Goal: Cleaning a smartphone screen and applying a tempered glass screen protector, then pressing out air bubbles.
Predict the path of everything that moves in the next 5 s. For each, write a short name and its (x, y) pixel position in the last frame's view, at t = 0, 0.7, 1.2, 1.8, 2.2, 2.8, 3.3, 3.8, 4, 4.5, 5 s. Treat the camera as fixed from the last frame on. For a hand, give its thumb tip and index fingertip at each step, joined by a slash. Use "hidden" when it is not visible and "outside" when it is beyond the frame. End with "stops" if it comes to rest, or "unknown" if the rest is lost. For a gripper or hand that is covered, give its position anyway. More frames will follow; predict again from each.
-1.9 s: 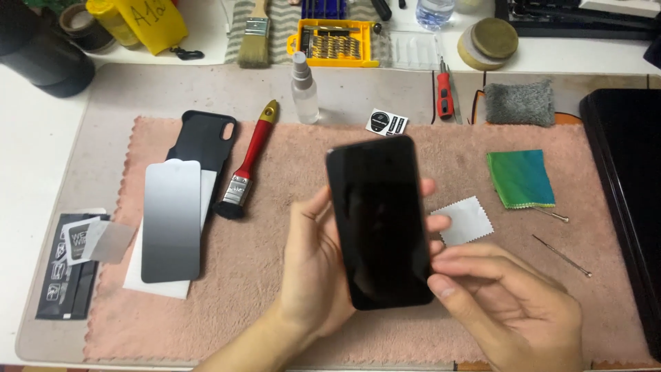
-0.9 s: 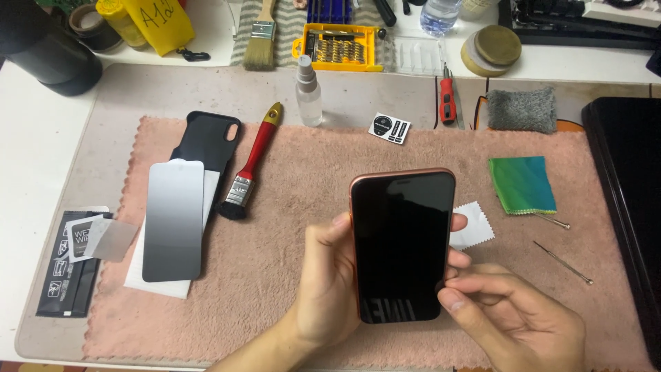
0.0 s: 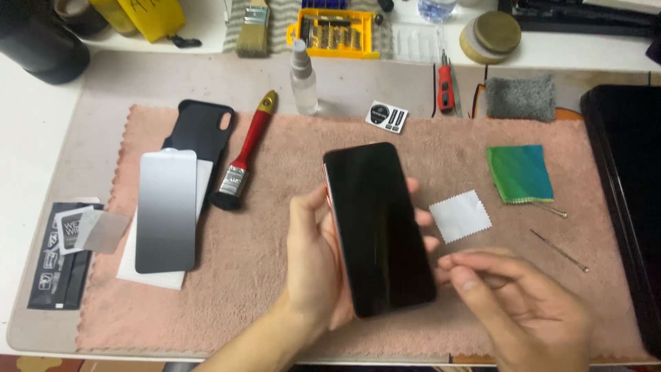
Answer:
coral smartphone with black screen: (379, 229) (381, 244) (385, 240) (385, 234) (380, 240) (378, 238) (377, 234) (370, 233) (372, 236) (378, 238) (377, 233)
left hand: (327, 180)/(416, 187) (331, 188)/(419, 214) (334, 196)/(408, 217) (335, 195)/(405, 213) (329, 193)/(403, 218) (326, 191)/(404, 217) (307, 189)/(400, 209) (334, 177)/(387, 194) (336, 177)/(388, 194) (335, 180)/(369, 179) (348, 177)/(395, 200)
right hand: (453, 275)/(453, 261) (481, 322)/(433, 274) (501, 283)/(450, 254) (476, 313)/(446, 250) (498, 317)/(446, 261) (505, 345)/(446, 275) (467, 331)/(431, 268) (470, 321)/(421, 275) (478, 337)/(421, 278) (467, 322)/(418, 294) (482, 327)/(420, 284)

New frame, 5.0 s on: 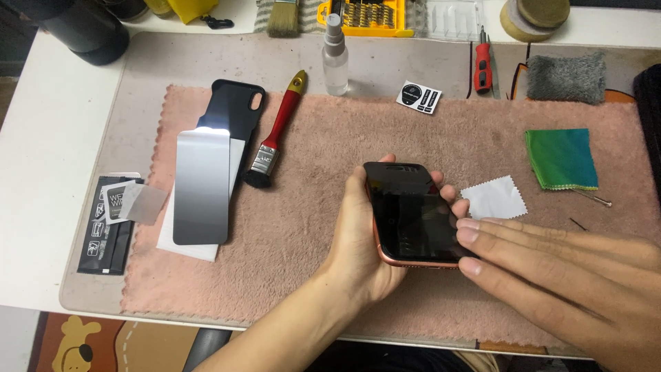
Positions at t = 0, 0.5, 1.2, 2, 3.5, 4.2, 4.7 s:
left hand: (384, 156)/(434, 180) (353, 158)/(400, 154) (379, 154)/(438, 175) (380, 155)/(442, 174) (377, 153)/(442, 173) (373, 155)/(404, 151) (371, 155)/(404, 150)
right hand: (530, 308)/(463, 262) (521, 307)/(462, 258) (523, 304)/(471, 261) (508, 300)/(463, 259) (517, 297)/(471, 256) stops

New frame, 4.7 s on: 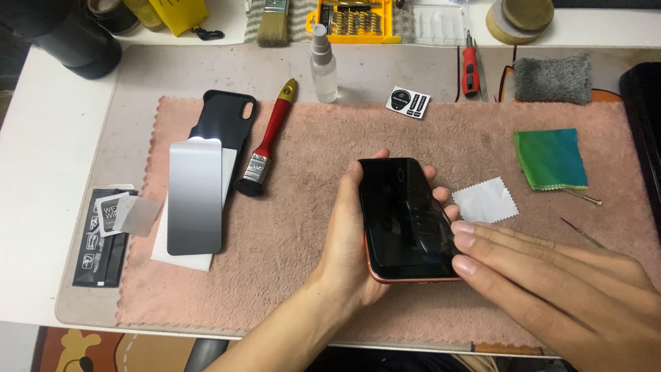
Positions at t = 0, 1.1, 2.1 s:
right hand: (500, 296)/(458, 260) (512, 325)/(452, 269) (511, 353)/(450, 283)

